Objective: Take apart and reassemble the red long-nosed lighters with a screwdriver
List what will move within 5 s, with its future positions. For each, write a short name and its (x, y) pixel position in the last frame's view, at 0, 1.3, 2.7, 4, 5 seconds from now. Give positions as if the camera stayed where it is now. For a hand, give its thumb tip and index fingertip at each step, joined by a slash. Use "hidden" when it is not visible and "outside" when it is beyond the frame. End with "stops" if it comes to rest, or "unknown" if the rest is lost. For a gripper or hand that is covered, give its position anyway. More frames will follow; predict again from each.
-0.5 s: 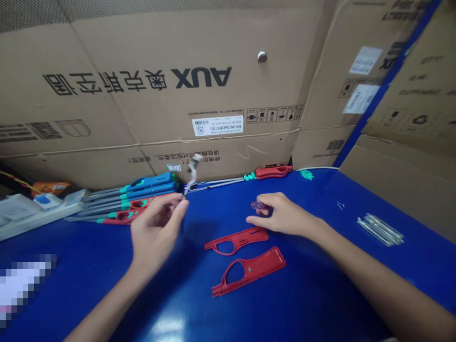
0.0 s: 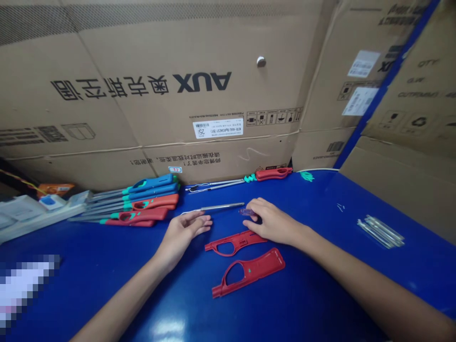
metal lighter tube with wires: (221, 206) hidden (219, 184) stops
red lighter casing half with green switch: (251, 272) (251, 272) (234, 231) (235, 238) (235, 236)
purple-handled screwdriver: (249, 213) hidden (253, 224) (252, 230) (253, 231)
left hand: (210, 217)/(206, 212) (213, 229)/(216, 232) (218, 252)/(222, 229) (209, 249)/(214, 246) (207, 246)/(213, 243)

